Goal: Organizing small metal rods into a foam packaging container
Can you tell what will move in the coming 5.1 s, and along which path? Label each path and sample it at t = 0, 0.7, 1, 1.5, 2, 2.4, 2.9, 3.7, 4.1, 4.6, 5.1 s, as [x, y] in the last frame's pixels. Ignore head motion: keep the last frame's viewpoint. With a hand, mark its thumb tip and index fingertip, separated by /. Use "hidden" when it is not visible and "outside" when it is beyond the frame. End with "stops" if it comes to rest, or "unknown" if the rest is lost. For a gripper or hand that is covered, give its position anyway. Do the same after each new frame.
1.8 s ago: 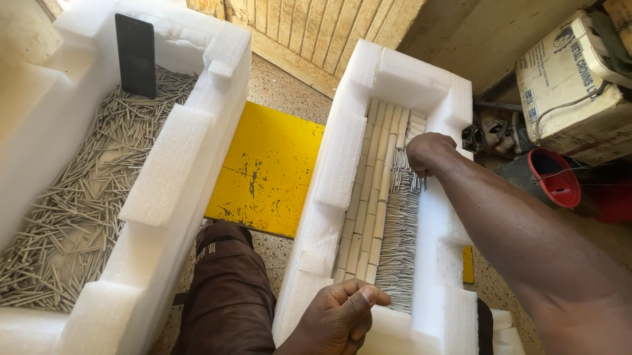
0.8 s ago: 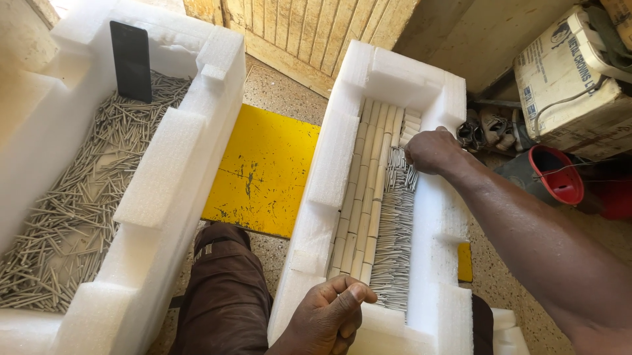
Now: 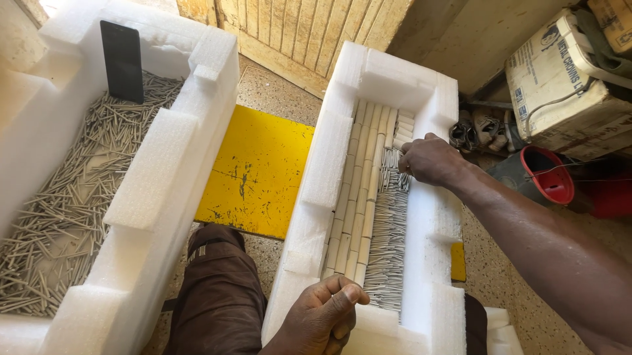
bunch of small metal rods: hidden hidden hidden hidden [327, 316] [331, 327] [332, 340] hidden hidden hidden hidden
small metal rod: hidden hidden hidden hidden hidden hidden hidden [357, 292] [367, 286] [410, 159] [404, 167]
left hand: [350, 287]/[362, 299] [351, 288]/[361, 300] [349, 290]/[361, 301] [349, 291]/[358, 302] [290, 259]/[359, 270] [304, 267]/[353, 295] [309, 277]/[372, 292] [355, 302]/[367, 317] [363, 299]/[376, 310] [356, 300]/[370, 308] [357, 297]/[372, 307]
right hand: [403, 167]/[404, 176] [409, 169]/[410, 177] [406, 171]/[405, 176] [412, 159]/[417, 172] [362, 249]/[361, 253] [345, 315]/[328, 303] [345, 329]/[338, 324] [364, 297]/[353, 281] [374, 277]/[371, 283] [412, 159]/[414, 161] [405, 160]/[415, 162]

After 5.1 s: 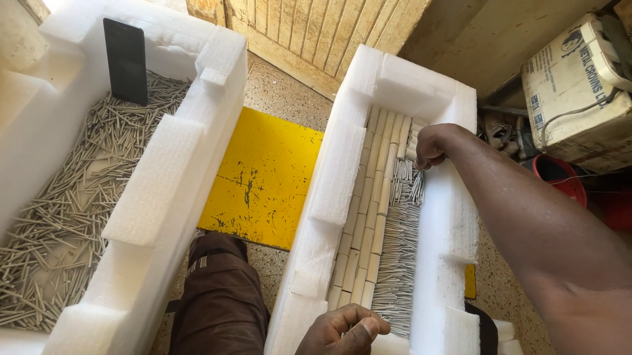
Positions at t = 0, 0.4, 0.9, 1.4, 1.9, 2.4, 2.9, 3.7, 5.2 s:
bunch of small metal rods: hidden hidden hidden hidden hidden hidden hidden [341, 341] outside
left hand: [370, 321]/[385, 330] [371, 323]/[382, 329] [372, 324]/[379, 328] [370, 323]/[379, 329] [372, 325]/[378, 332] [372, 327]/[377, 330] [371, 327]/[378, 332] [342, 299]/[374, 315] outside
right hand: [419, 169]/[430, 171] [421, 167]/[432, 171] [409, 164]/[424, 160] [410, 167]/[421, 166] [421, 163]/[430, 169] [419, 171]/[417, 168] [431, 160]/[416, 159] [419, 154]/[419, 152] outside

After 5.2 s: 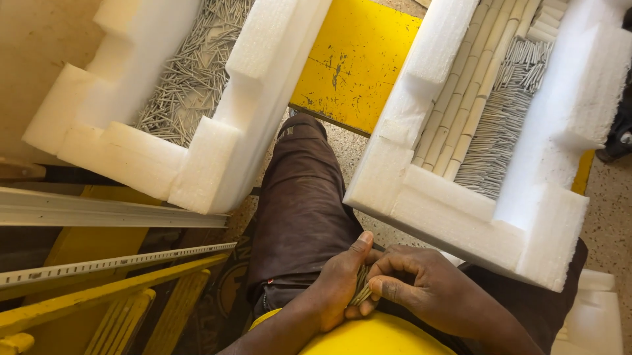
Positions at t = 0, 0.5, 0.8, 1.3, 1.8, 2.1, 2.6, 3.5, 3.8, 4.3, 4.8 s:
bunch of small metal rods: [361, 288] [361, 288] [357, 284] [356, 269] [377, 244] [376, 233] [376, 213] [381, 210] [380, 210] hidden hidden
small metal rod: hidden hidden hidden [377, 264] [575, 33] hidden hidden hidden hidden hidden hidden
left hand: [364, 233]/[388, 270] [365, 232]/[374, 284] [361, 229]/[383, 270] [357, 222]/[380, 250] [380, 220]/[396, 247] [378, 194]/[403, 221] [367, 181]/[408, 205] [392, 175]/[409, 191] [390, 177]/[407, 191] stops
right hand: [372, 288]/[373, 298] [368, 295]/[374, 293] [364, 294]/[363, 291] [399, 258]/[390, 255] [588, 14]/[590, 20] [559, 43]/[559, 46] [538, 12]/[541, 18] [533, 59]/[527, 56] [539, 54]/[529, 55] [544, 50]/[536, 55] [540, 43]/[533, 57]

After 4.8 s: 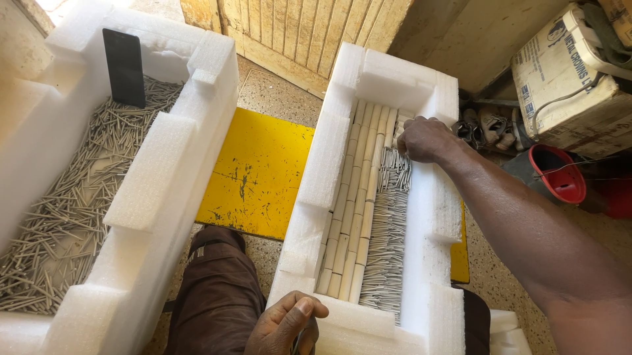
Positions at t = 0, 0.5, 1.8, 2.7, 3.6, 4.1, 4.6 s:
bunch of small metal rods: hidden hidden hidden [277, 344] [283, 351] [289, 346] [313, 343]
left hand: [303, 305]/[322, 315] [302, 305]/[322, 315] [303, 306]/[321, 317] [224, 299]/[279, 300] [247, 316]/[284, 320] [261, 307]/[289, 312] [262, 306]/[318, 292]
right hand: [406, 147]/[404, 157] [414, 145]/[416, 158] [402, 157]/[407, 155] outside outside outside outside/[326, 349]

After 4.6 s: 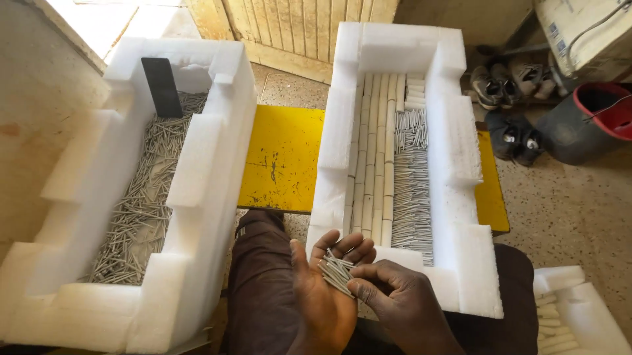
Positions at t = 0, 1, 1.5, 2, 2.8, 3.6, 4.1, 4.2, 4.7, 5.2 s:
bunch of small metal rods: [337, 272] [357, 259] [361, 238] [362, 228] [365, 229] [365, 229] hidden hidden hidden hidden
left hand: [290, 246]/[336, 233] [329, 243]/[362, 238] [345, 215]/[361, 212] [353, 203]/[366, 202] [356, 203]/[369, 202] [356, 203]/[368, 200] [409, 147]/[410, 149] [409, 143]/[410, 148] [405, 146]/[410, 143] [406, 160]/[408, 143]
right hand: [354, 290]/[351, 281] [365, 276]/[368, 275] [396, 213]/[393, 212] [425, 127]/[443, 129] [417, 135]/[421, 139] [405, 235]/[412, 234] [412, 238]/[433, 220] [414, 241]/[434, 223] stops

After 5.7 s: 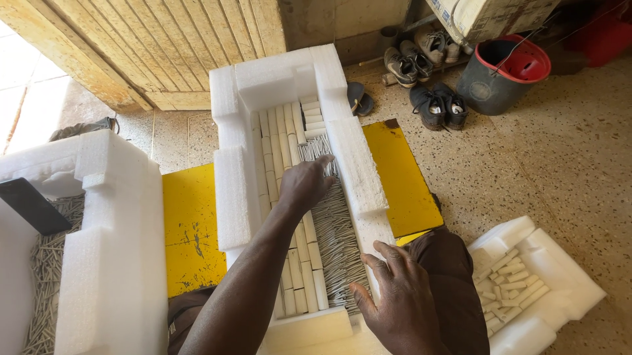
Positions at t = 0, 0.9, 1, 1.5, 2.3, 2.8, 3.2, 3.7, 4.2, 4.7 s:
small metal rod: hidden hidden hidden hidden hidden [309, 244] [306, 250] [325, 166] hidden hidden
left hand: [329, 178]/[328, 155] [262, 268]/[282, 255] [259, 284]/[278, 265] [246, 290]/[277, 268] [248, 285]/[274, 270] [280, 263]/[296, 249] [304, 244]/[313, 250] [280, 224]/[292, 225] [281, 223]/[290, 225] [292, 222]/[302, 227]
right hand: [354, 288]/[367, 258] [329, 308]/[334, 296] [319, 316]/[322, 305] [289, 330]/[296, 304] [291, 307]/[295, 293] [313, 261]/[320, 253] [306, 267]/[316, 255] [331, 181]/[338, 171] [330, 159]/[330, 163] [293, 186]/[296, 183]

